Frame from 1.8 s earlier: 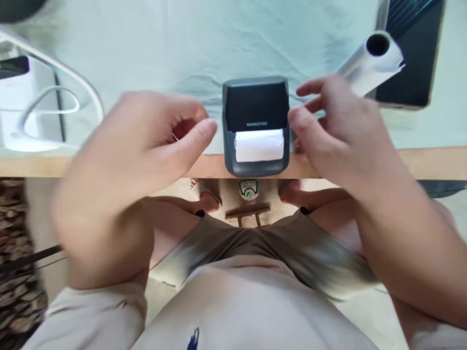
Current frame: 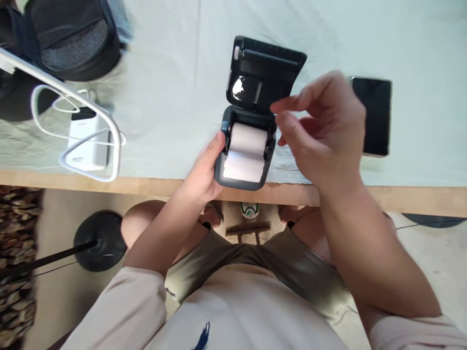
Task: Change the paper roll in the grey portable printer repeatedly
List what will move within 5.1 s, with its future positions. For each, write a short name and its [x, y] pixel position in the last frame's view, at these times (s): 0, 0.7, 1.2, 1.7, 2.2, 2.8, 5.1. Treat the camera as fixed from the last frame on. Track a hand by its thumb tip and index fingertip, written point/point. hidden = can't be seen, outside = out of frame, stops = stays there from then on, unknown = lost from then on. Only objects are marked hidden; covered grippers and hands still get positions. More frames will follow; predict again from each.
grey portable printer: [248, 146] [251, 149] [238, 146] [233, 137] [237, 135] [240, 137] [239, 153]
white paper roll with narrow core: [247, 144] [258, 151] [268, 142] [295, 150] [293, 146] stops
white paper roll with wide black core: [339, 126] [339, 126] [339, 126] [339, 126] [333, 128] [279, 124] [236, 179]
left hand: [214, 122]/[245, 133] [236, 131]/[247, 131] [234, 131]/[242, 134] [215, 123]/[235, 133] [202, 122]/[231, 126] [216, 125]/[236, 131] [213, 126]/[239, 131]
right hand: [278, 116]/[289, 117] [266, 147]/[257, 127] [272, 151]/[271, 141] [280, 158]/[286, 147] [319, 132]/[339, 107] [278, 146]/[278, 114] [252, 153]/[255, 119]

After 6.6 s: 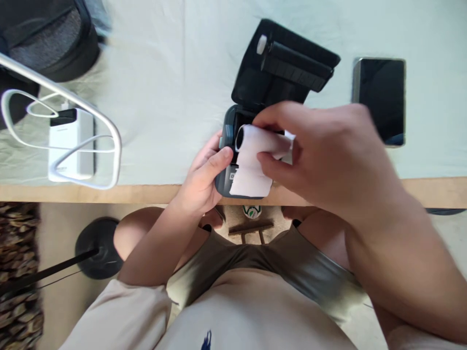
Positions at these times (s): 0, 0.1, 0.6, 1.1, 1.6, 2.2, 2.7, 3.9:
grey portable printer: [250, 144] [247, 142] [248, 140] [247, 137] [247, 140] [249, 142] [242, 138] [249, 152]
white paper roll with narrow core: hidden hidden [296, 141] [291, 140] [312, 124] [258, 132] [240, 153] [246, 183]
white paper roll with wide black core: [261, 148] [299, 123] [353, 104] [346, 101] stops
left hand: [234, 139]/[244, 139] [230, 135]/[241, 139] [224, 129]/[240, 138] [223, 129]/[241, 135] [222, 127]/[239, 136] [233, 133]/[241, 136] [232, 136]/[234, 140] [217, 121]/[241, 130]
right hand: [274, 151]/[258, 138] [312, 134]/[291, 98] [337, 119]/[340, 107] [292, 149]/[287, 129] [293, 135]/[291, 126] [253, 133]/[268, 126] [238, 186]/[243, 179] [255, 162]/[253, 111]

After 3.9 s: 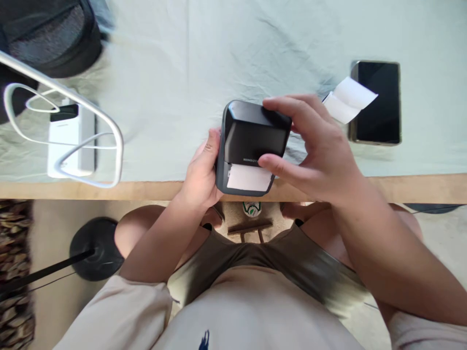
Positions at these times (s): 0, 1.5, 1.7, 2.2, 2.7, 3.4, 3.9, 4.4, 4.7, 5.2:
grey portable printer: [252, 148] [254, 139] [252, 138] [254, 136] [256, 137] [255, 140] [257, 150] [250, 156] [252, 154] [261, 147]
white paper roll with narrow core: [250, 177] [350, 110] [317, 131] [303, 135] stops
white paper roll with wide black core: [346, 102] [346, 102] [346, 102] [346, 102] [300, 133] [257, 153] [255, 181] [245, 187] [247, 184] [263, 158]
left hand: [222, 116]/[244, 126] [233, 128]/[243, 137] [231, 126]/[246, 139] [232, 125]/[246, 141] [237, 127]/[247, 134] [257, 156]/[242, 130] [256, 168]/[242, 128] [217, 114]/[246, 135] [222, 121]/[239, 134] [243, 132]/[253, 142]
right hand: [258, 157]/[256, 107] [354, 94]/[321, 98] [300, 142]/[300, 124] [324, 111]/[346, 76] [301, 136]/[306, 123] [274, 177]/[274, 163] [273, 150]/[271, 114] [254, 168]/[255, 125] [258, 165]/[263, 119] [280, 148]/[272, 139]

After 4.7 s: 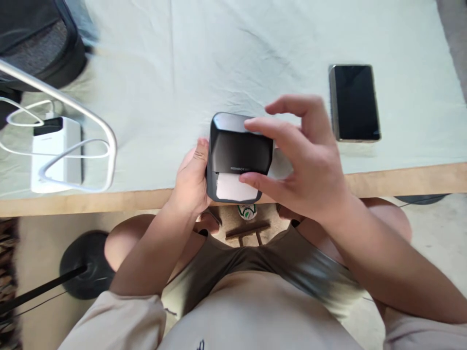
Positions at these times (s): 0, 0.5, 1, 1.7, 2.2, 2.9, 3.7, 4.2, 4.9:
grey portable printer: [239, 158] [247, 151] [238, 144] [237, 144] [237, 144] [242, 147] [245, 147] [244, 160] [243, 159]
white paper roll with narrow core: [285, 138] [285, 138] [285, 138] [285, 138] [300, 112] [242, 139] [247, 164] [241, 189] [241, 188]
white paper roll with wide black core: [236, 188] [250, 161] [357, 83] [293, 92] stops
left hand: [207, 128]/[226, 139] [226, 138]/[240, 147] [207, 125]/[230, 137] [197, 126]/[227, 135] [196, 127]/[228, 136] [217, 134]/[231, 138] [251, 181]/[235, 141] [232, 155]/[231, 136] [223, 145]/[236, 134]
right hand: [243, 169]/[245, 125] [266, 151]/[258, 142] [342, 102]/[336, 68] [290, 134]/[284, 108] [297, 133]/[290, 97] [267, 137]/[244, 123] unknown

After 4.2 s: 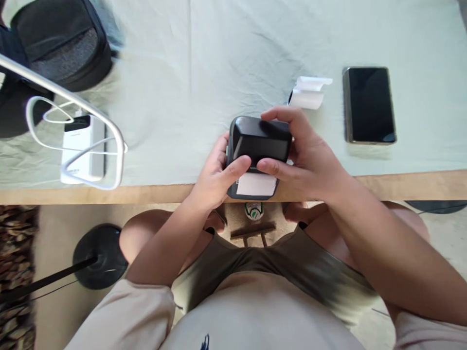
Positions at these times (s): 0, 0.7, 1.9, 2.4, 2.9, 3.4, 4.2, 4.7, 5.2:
grey portable printer: [258, 157] [257, 157] [262, 148] [250, 140] [254, 140] stops
white paper roll with narrow core: [256, 184] [256, 183] [266, 155] [338, 120] [304, 132] [293, 126] stops
white paper roll with wide black core: [307, 94] [307, 94] [307, 94] [307, 94] [307, 94] [307, 94] [368, 80] [352, 98] [318, 118]
left hand: [248, 152]/[245, 135] [241, 142]/[251, 132] [236, 134]/[248, 134] [220, 119]/[238, 135] [226, 123]/[242, 135] [225, 124]/[239, 133] [222, 123]/[237, 133] [222, 123]/[240, 134] [232, 126]/[242, 133]
right hand: [257, 162]/[256, 121] [256, 162]/[259, 123] [270, 153]/[262, 141] [324, 128]/[324, 114] [298, 143]/[292, 123] [300, 121]/[300, 106] [347, 106]/[358, 80] [361, 87]/[324, 90] unknown

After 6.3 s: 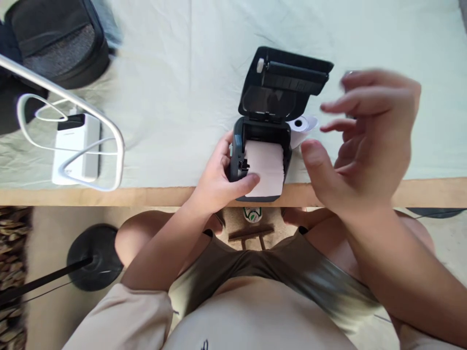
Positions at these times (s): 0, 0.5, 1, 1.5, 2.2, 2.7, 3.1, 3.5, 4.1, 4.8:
grey portable printer: [261, 149] [264, 162] [260, 164] [267, 155] [264, 157] [256, 150] [257, 151] [258, 152] [258, 154] [260, 158]
white paper roll with narrow core: [299, 129] [299, 129] [299, 129] [299, 129] [299, 129] [299, 129] [299, 129] [301, 127] [275, 156] [269, 155]
white paper roll with wide black core: [263, 165] [262, 193] [258, 195] [267, 169] [280, 168] [376, 107] [334, 109] [350, 111] stops
left hand: [264, 175]/[245, 137] [255, 180]/[247, 135] [225, 143]/[249, 139] [233, 134]/[249, 138] [243, 146]/[252, 136] [232, 137]/[245, 136] [235, 140]/[245, 135] [238, 131]/[248, 135] [245, 141]/[246, 131] [248, 150]/[250, 131]
right hand: [297, 153]/[314, 117] [274, 166]/[277, 131] [260, 174]/[272, 123] [301, 152]/[315, 151] [288, 168]/[268, 146] [345, 105]/[350, 94] [331, 123]/[344, 90] [288, 142]/[293, 113] [282, 159]/[284, 138] [271, 155]/[264, 141]

